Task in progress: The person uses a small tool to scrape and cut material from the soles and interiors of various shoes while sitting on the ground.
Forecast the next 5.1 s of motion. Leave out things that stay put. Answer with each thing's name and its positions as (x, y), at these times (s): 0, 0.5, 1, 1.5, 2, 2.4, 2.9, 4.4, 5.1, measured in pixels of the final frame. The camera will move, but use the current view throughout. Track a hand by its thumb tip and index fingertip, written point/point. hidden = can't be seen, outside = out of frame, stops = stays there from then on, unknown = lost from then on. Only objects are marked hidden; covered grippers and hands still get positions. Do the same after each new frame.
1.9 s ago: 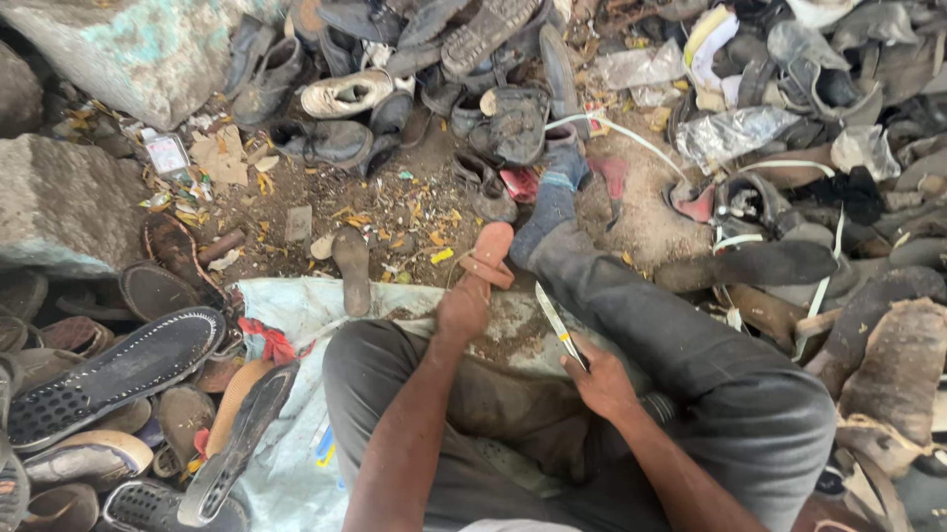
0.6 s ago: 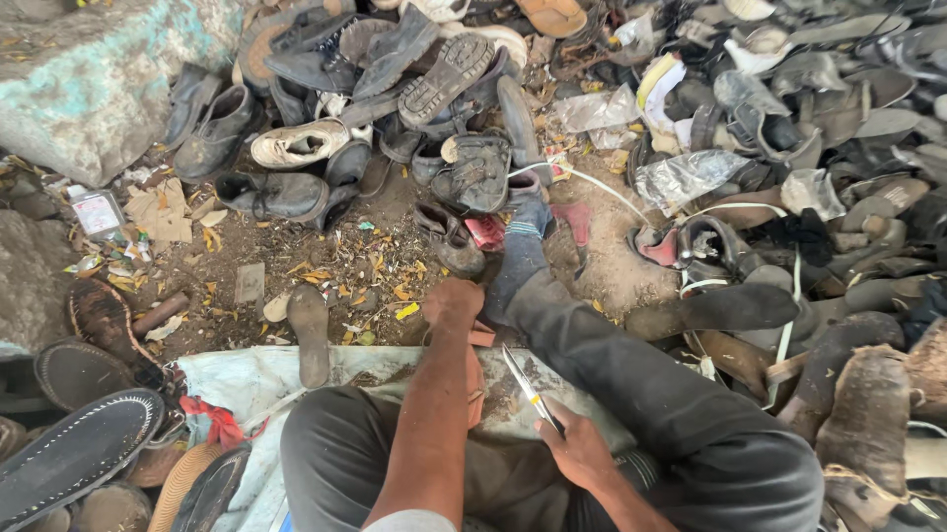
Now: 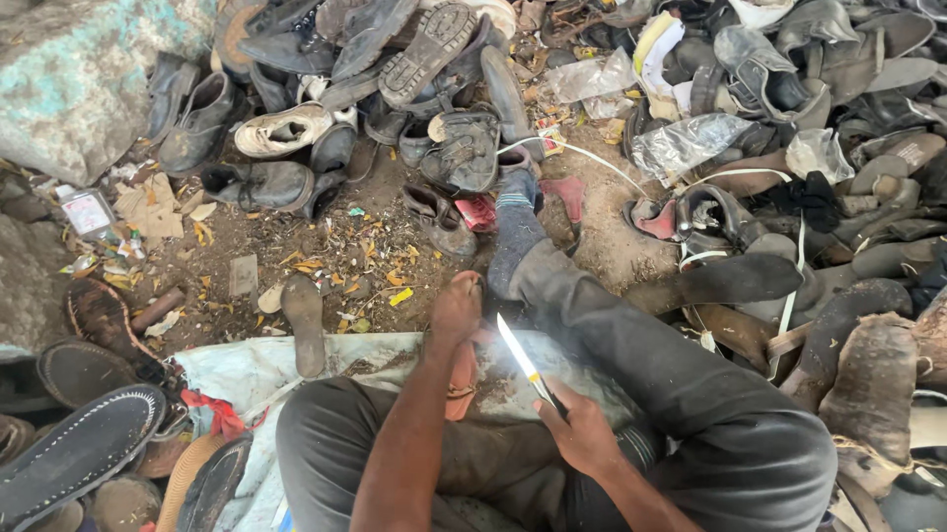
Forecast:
knife with yellow-banded handle: (530, 371) (496, 322) (526, 327) (532, 344) (525, 349) (524, 353) (503, 353) (492, 362) (499, 356)
salmon-pink strapped sandal: (463, 352) (465, 353) (472, 351) (440, 328) (438, 310) (449, 313) (423, 314) (395, 362) (393, 369)
left hand: (477, 284)/(477, 274) (453, 275)/(462, 291) (469, 283)/(467, 277) (411, 307)/(424, 307) (451, 314)/(419, 278) (469, 331)/(457, 327) (422, 323)/(413, 301) (453, 337)/(413, 324) (460, 362)/(454, 350)
right hand: (537, 405)/(538, 378) (507, 353)/(510, 323) (532, 360)/(539, 328) (541, 375)/(544, 346) (530, 374)/(532, 344) (536, 379)/(537, 353) (512, 376)/(512, 351) (503, 385)/(497, 356) (514, 379)/(510, 349)

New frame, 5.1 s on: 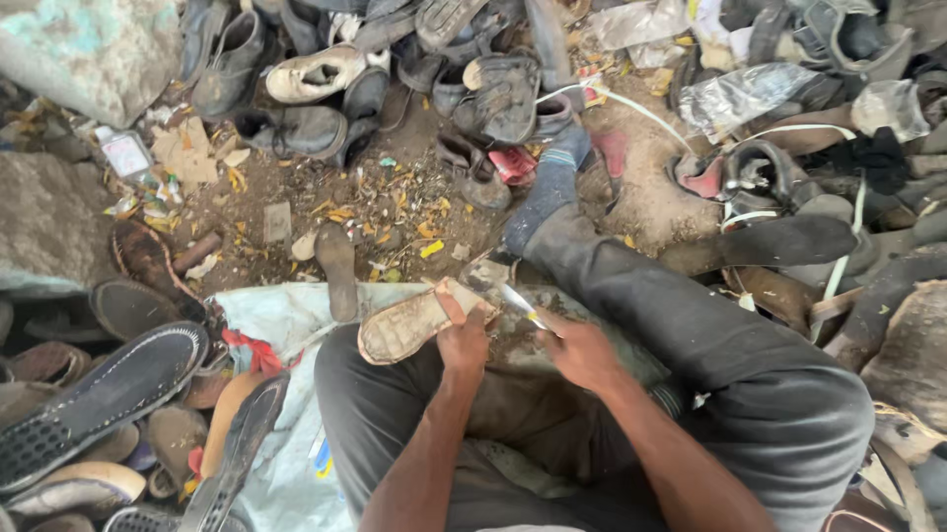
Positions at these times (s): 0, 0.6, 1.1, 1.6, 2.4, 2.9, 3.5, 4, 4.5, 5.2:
knife with yellow-banded handle: (528, 312) (508, 314) (517, 302) (505, 315) (555, 303) (565, 298) (531, 300) (530, 302) (531, 299) (550, 301)
salmon-pink strapped sandal: (422, 321) (426, 324) (399, 377) (329, 403) hidden hidden hidden hidden hidden hidden
worn brown sole with grey underside: (490, 278) (490, 278) (490, 278) (490, 278) (490, 278) (495, 287) outside (48, 425) (163, 389) (163, 389)
small dark brown shoe: (473, 171) (473, 171) (473, 171) (473, 171) (473, 171) (473, 171) (473, 171) (473, 169) (468, 230) (490, 258)
left hand: (488, 317)/(482, 305) (486, 313)/(466, 299) (455, 349)/(442, 330) (387, 384)/(350, 364) (514, 305)/(508, 296) (490, 282)/(483, 281) (37, 414)/(17, 411) (467, 178)/(467, 154) (466, 241)/(447, 222) (514, 278)/(498, 268)
right hand: (542, 335)/(540, 305) (522, 340)/(516, 310) (535, 341)/(532, 304) (524, 347)/(519, 317) (561, 332)/(562, 307) (572, 329)/(575, 305) (536, 326)/(541, 305) (536, 337)/(543, 308) (537, 331)/(543, 302) (554, 326)/(559, 302)

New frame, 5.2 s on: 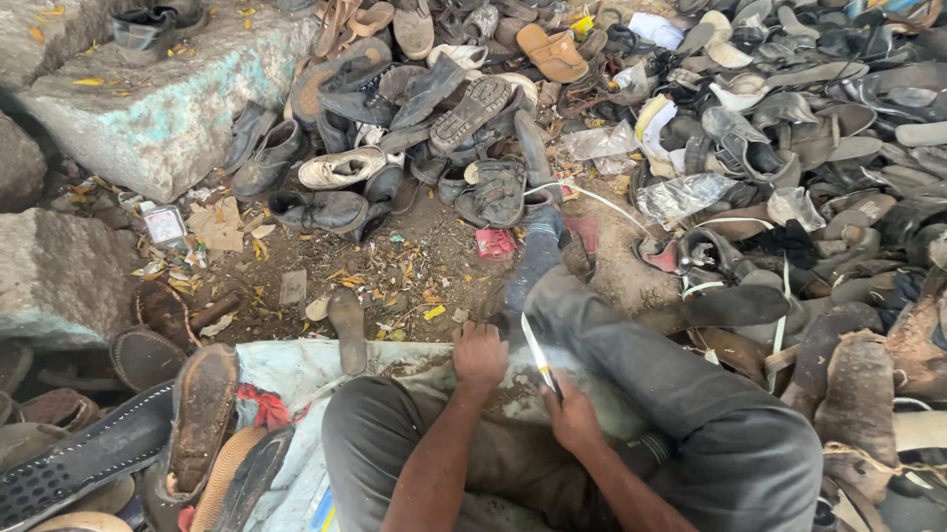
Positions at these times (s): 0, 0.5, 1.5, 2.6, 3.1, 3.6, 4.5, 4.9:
knife with yellow-banded handle: (540, 362) (533, 366) (527, 373) (502, 398) (487, 407) (508, 396) (500, 369) (500, 381)
small dark brown shoe: (485, 322) (500, 336) (499, 332) (500, 333) (495, 335) (496, 323) (486, 328) (488, 327)
left hand: (506, 342)/(492, 334) (506, 346)/(491, 345) (497, 345)/(489, 346) (494, 341)/(488, 342) (493, 330)/(486, 332) (497, 334)/(484, 326) (493, 328)/(489, 328) (499, 327)/(495, 325)
right hand: (544, 385)/(548, 364) (551, 395)/(547, 367) (539, 395)/(535, 374) (504, 407)/(500, 411) (491, 427)/(490, 424) (512, 416)/(513, 416) (497, 383)/(500, 377) (500, 402)/(503, 391)

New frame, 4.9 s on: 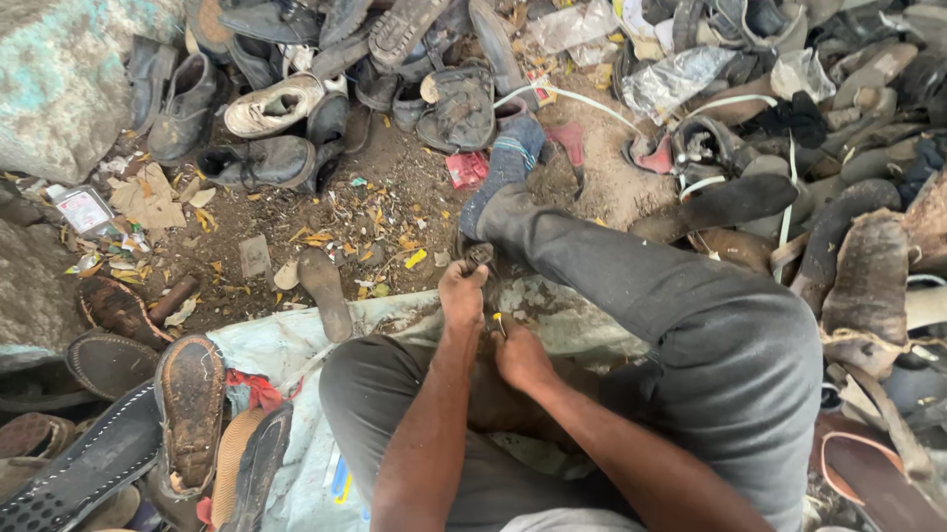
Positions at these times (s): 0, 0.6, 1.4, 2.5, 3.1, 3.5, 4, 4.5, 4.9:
knife with yellow-banded handle: (497, 318) (500, 326) (503, 321) (524, 344) (524, 296) (522, 298) (510, 304) (499, 305) (488, 306)
small dark brown shoe: (476, 266) (484, 273) (489, 267) (455, 271) (449, 287) stops
left hand: (487, 262)/(483, 260) (477, 255)/(473, 254) (485, 290)/(487, 286) (500, 256)/(489, 251) (493, 253)/(479, 252) (492, 256)/(478, 253) (486, 256)/(475, 255) (482, 253)/(471, 254) (477, 248)/(465, 250)
right hand: (500, 339)/(502, 326) (495, 345)/(496, 332) (503, 335)/(501, 328) (538, 366)/(550, 363) (536, 323)/(537, 308) (532, 324)/(532, 305) (517, 323)/(514, 308) (505, 326)/(502, 316) (497, 330)/(494, 315)

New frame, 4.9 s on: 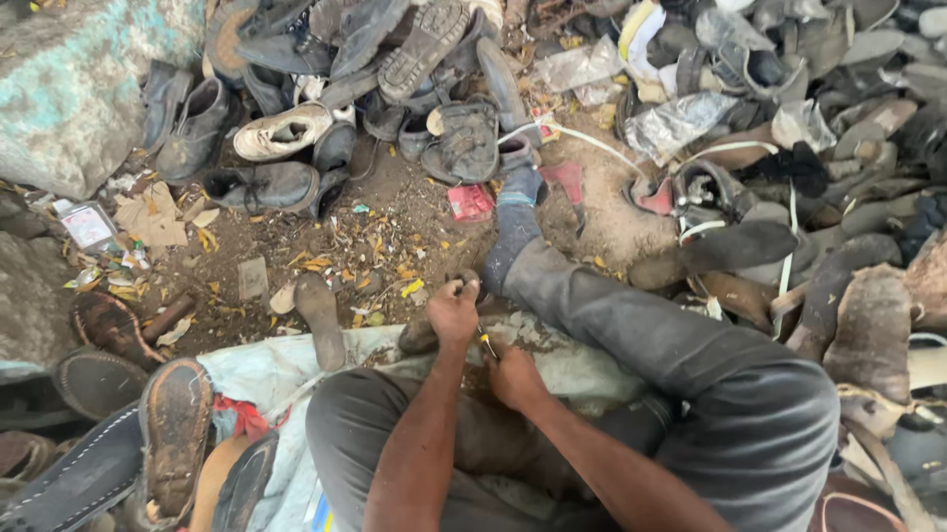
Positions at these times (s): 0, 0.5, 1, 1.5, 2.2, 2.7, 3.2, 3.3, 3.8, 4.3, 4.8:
knife with yellow-banded handle: (484, 338) (491, 346) (499, 319) (495, 321) (497, 353) (488, 363) (487, 372) (495, 375) (519, 376) (513, 389) (487, 402)
small dark brown shoe: (438, 321) (459, 298) (460, 291) (459, 294) (457, 295) (458, 295) (461, 300) (463, 299) (467, 297) (469, 296) (491, 303)
left hand: (476, 279)/(463, 281) (460, 323)/(450, 298) (477, 307)/(458, 296) (472, 307)/(453, 296) (468, 305)/(449, 298) (470, 302)/(451, 297) (480, 306)/(455, 300) (493, 319)/(458, 300) (498, 309)/(465, 292) (496, 307)/(468, 297) (496, 301)/(478, 294)
right hand: (491, 364)/(489, 348) (497, 366)/(496, 350) (508, 339)/(503, 323) (512, 352)/(505, 334) (511, 376)/(506, 358) (494, 385)/(495, 380) (493, 396)/(494, 390) (498, 391)/(497, 382) (524, 397)/(527, 384) (511, 413)/(514, 391) (488, 429)/(487, 406)

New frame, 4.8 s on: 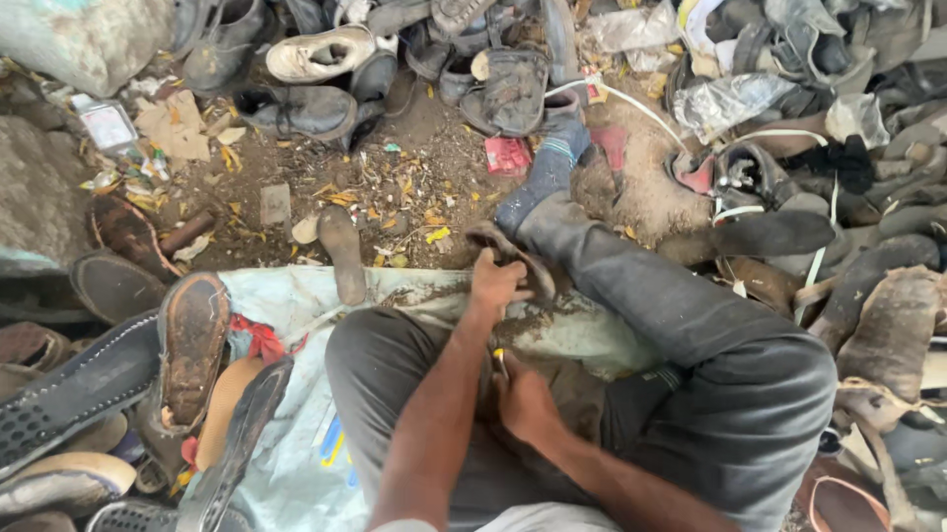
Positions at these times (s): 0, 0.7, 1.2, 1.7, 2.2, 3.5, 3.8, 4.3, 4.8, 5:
knife with yellow-banded handle: (499, 356) (553, 302) (526, 290) (547, 316) (566, 351) (544, 311) (553, 317) (547, 313) (564, 300) (571, 303)
small dark brown shoe: (512, 262) (462, 268) (459, 267) (459, 278) (448, 304) hidden hidden hidden hidden hidden
small dark brown sole: hidden (504, 271) (504, 271) (504, 271) (504, 271) (504, 271) (504, 271) (504, 271) (486, 257) (461, 276)
small brown insole: hidden hidden hidden (541, 271) (541, 271) (541, 271) (494, 249) hidden hidden hidden
left hand: (518, 259)/(499, 251) (493, 276)/(463, 270) (490, 287)/(445, 275) (496, 301)/(446, 293) (485, 320)/(439, 309) (719, 330)/(690, 226) (514, 262)/(505, 237) (679, 299)/(681, 263) (511, 268)/(500, 268) (461, 304)/(450, 285)
right hand: (497, 382)/(498, 361) (572, 334)/(570, 309) (545, 305)/(533, 291) (565, 327)/(557, 321) (587, 366)/(572, 347) (564, 342)/(561, 317) (566, 344)/(564, 326) (567, 341)/(564, 320) (573, 327)/(572, 299) (580, 331)/(580, 304)

